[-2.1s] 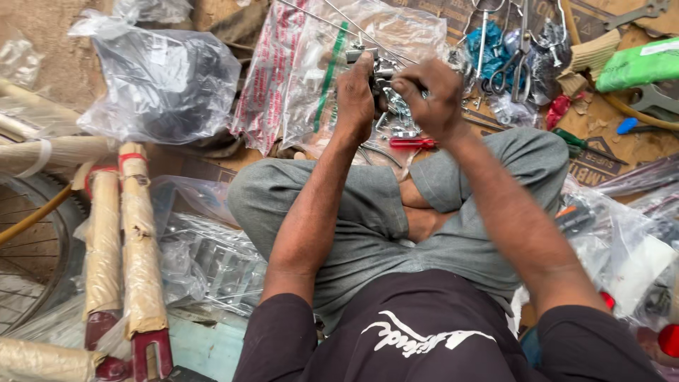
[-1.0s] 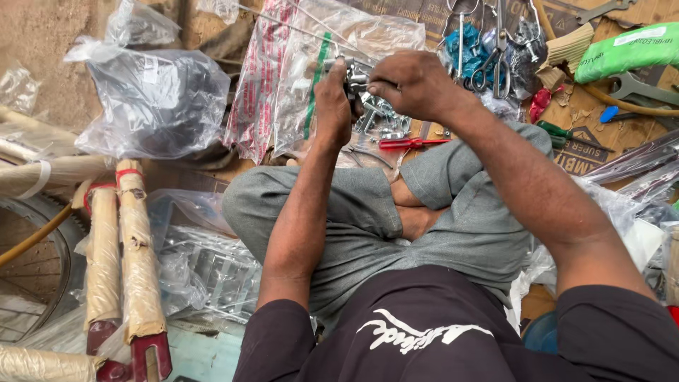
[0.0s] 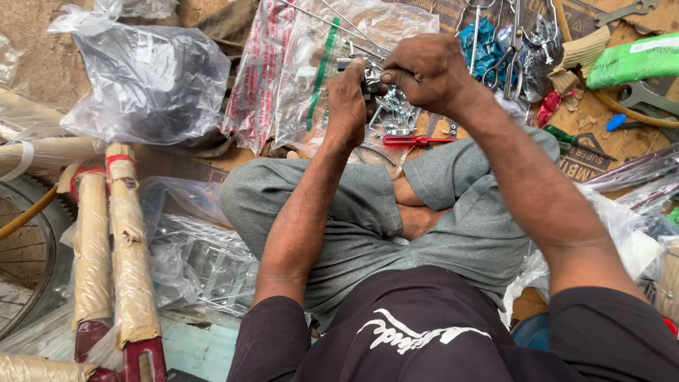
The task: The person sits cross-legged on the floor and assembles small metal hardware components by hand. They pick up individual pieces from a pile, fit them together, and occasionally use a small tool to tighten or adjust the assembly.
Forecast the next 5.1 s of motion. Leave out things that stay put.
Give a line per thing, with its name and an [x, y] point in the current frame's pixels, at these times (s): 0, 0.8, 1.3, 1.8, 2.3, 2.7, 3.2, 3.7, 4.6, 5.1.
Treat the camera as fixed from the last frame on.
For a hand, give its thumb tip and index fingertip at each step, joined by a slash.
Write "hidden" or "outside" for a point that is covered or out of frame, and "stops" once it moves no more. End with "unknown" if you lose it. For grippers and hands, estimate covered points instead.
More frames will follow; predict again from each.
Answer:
metal clamp assembly with bolts: [369, 79] [370, 88] [374, 84] [368, 86] [373, 85] [370, 87] [383, 92] [414, 80] [469, 32] hidden
small thin steel spanner: [401, 74] [419, 86] [406, 85] [392, 95] [393, 88] [394, 81] hidden hidden hidden [339, 155]
left hand: [359, 60]/[376, 82] [357, 57]/[375, 84] [360, 64]/[372, 87] [354, 64]/[365, 86] [363, 64]/[376, 90] [357, 66]/[372, 88] [387, 66]/[386, 87] [371, 62]/[365, 65] [370, 51]/[366, 54] [341, 63]/[343, 63]
right hand: [381, 71]/[393, 75] [404, 83]/[410, 85] [384, 80]/[391, 82] [380, 87]/[386, 91] [386, 85]/[395, 79] [379, 82]/[393, 82] [419, 93]/[418, 94] [404, 88]/[404, 92] [469, 32]/[467, 41] [376, 134]/[382, 128]

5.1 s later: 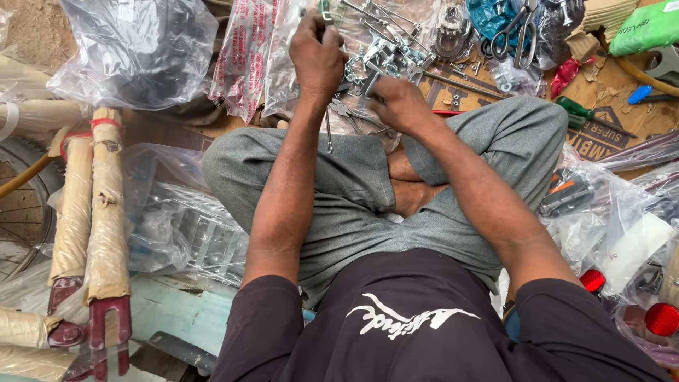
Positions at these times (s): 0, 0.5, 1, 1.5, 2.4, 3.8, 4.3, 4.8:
small thin steel spanner: [328, 125] [337, 127] [364, 133] [398, 137] [367, 143] [359, 127] [363, 115] [359, 122]
metal clamp bracket with black insert: [372, 83] [382, 53] [396, 69] [401, 66] [400, 63] [412, 66] [419, 63] [399, 57]
left hand: [329, 25]/[332, 25] [342, 34]/[344, 15] [396, 46]/[396, 57] [397, 44]/[401, 45] [410, 58]/[398, 66] [371, 38]/[373, 3] [377, 37]/[371, 28] [392, 43]/[392, 45]
right hand: [368, 104]/[375, 98] [387, 57]/[384, 57] [412, 63]/[404, 65] [413, 48]/[402, 57] [411, 56]/[405, 53] [409, 60]/[413, 61] [420, 48]/[413, 52] [409, 51]/[409, 49]

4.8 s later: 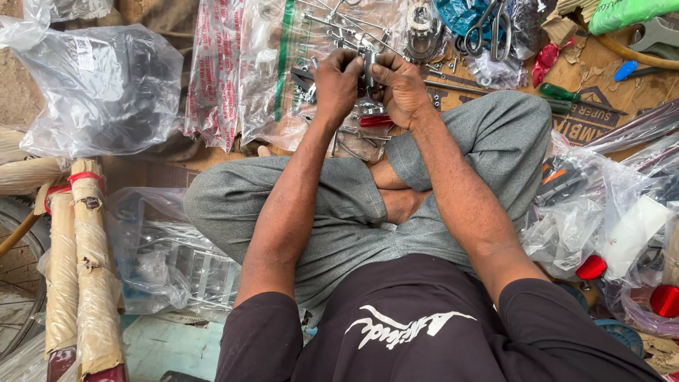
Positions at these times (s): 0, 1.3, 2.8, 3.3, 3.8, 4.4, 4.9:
left hand: [358, 57]/[359, 57] [368, 73]/[333, 30] [365, 76]/[361, 62] stops
right hand: [375, 64]/[375, 61] [383, 50]/[375, 48] [371, 60]/[374, 67] [391, 82]/[384, 73] [395, 58]/[398, 49] [389, 67]/[387, 60] [385, 55]/[382, 45]

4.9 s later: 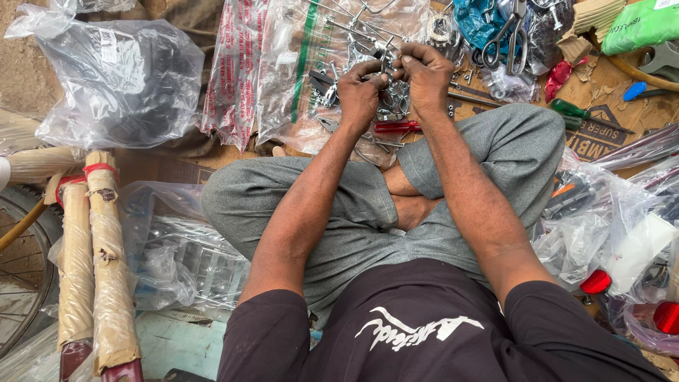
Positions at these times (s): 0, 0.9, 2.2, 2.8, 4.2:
left hand: [384, 77]/[382, 64] [374, 67]/[370, 54] [378, 68]/[377, 55] [377, 67]/[375, 55] [382, 74]/[367, 53]
right hand: [403, 59]/[401, 49] [404, 64]/[404, 58] [384, 49]/[386, 47] [379, 50]/[380, 47] [380, 53]/[382, 49]

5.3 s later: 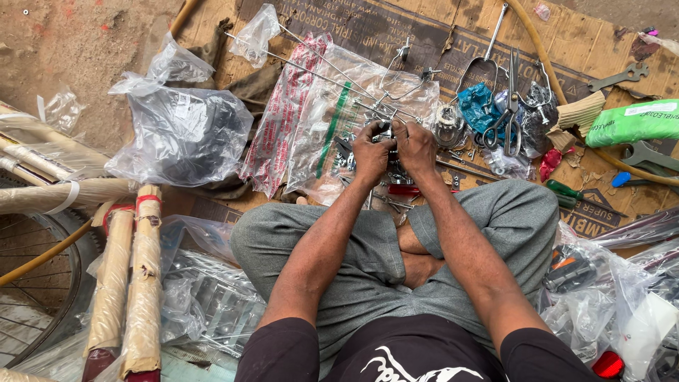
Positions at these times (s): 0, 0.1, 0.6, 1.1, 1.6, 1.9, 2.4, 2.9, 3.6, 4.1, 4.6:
small thin steel spanner: [370, 197] [370, 200] [369, 197] [372, 197] [368, 198] [374, 191] [362, 191] [350, 191] hidden hidden hidden
metal clamp bracket with black insert: [386, 129] [387, 132] [392, 128] [389, 126] [388, 128] [387, 129] [379, 120] [320, 111] [336, 121] stops
left hand: [393, 141]/[383, 124] [392, 142]/[385, 126] [391, 139]/[383, 120] [394, 139]/[384, 121] [392, 139]/[385, 121] [373, 121]/[387, 122] [371, 112]/[369, 108] [352, 112]/[332, 101] [404, 125]/[400, 124] [410, 133]/[404, 134] [409, 134]/[401, 137]
right hand: [395, 123]/[406, 138] [392, 128]/[404, 139] [409, 133]/[402, 126] [399, 121]/[399, 104] [401, 123]/[391, 104] [397, 124]/[387, 101] [401, 121]/[400, 109] [378, 161]/[373, 158] [419, 122]/[410, 131] stops

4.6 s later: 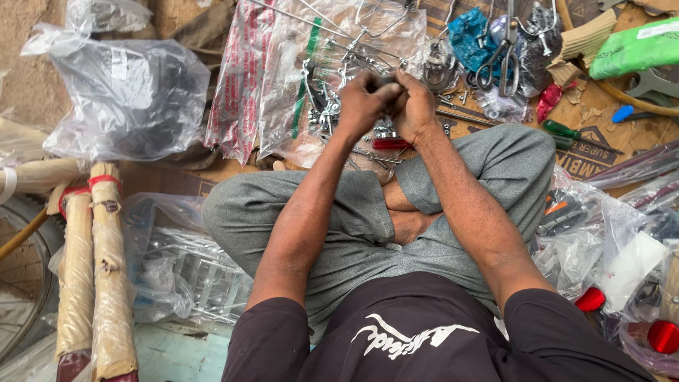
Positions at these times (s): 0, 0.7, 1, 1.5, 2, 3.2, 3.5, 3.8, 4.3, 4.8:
small thin steel spanner: hidden hidden hidden hidden [384, 160] [372, 157] stops
metal clamp bracket with black insert: [386, 82] [390, 76] [393, 80] [409, 100] [390, 111] [378, 105] [374, 102] stops
left hand: [393, 84]/[383, 87] [355, 90]/[343, 86] [351, 85]/[344, 89] [358, 99]/[359, 96] [391, 123]/[392, 125] [387, 113]/[373, 97] [383, 110]/[368, 91] [380, 109]/[366, 90] [383, 111]/[371, 92] [383, 110]/[371, 91]
right hand: [401, 74]/[390, 76] [394, 81]/[394, 78] [398, 89]/[396, 81] [414, 110]/[412, 100] [396, 107]/[392, 98] [424, 108]/[414, 104] [415, 103]/[410, 93] [404, 101]/[398, 96] [402, 92]/[401, 91] [386, 94]/[389, 91]

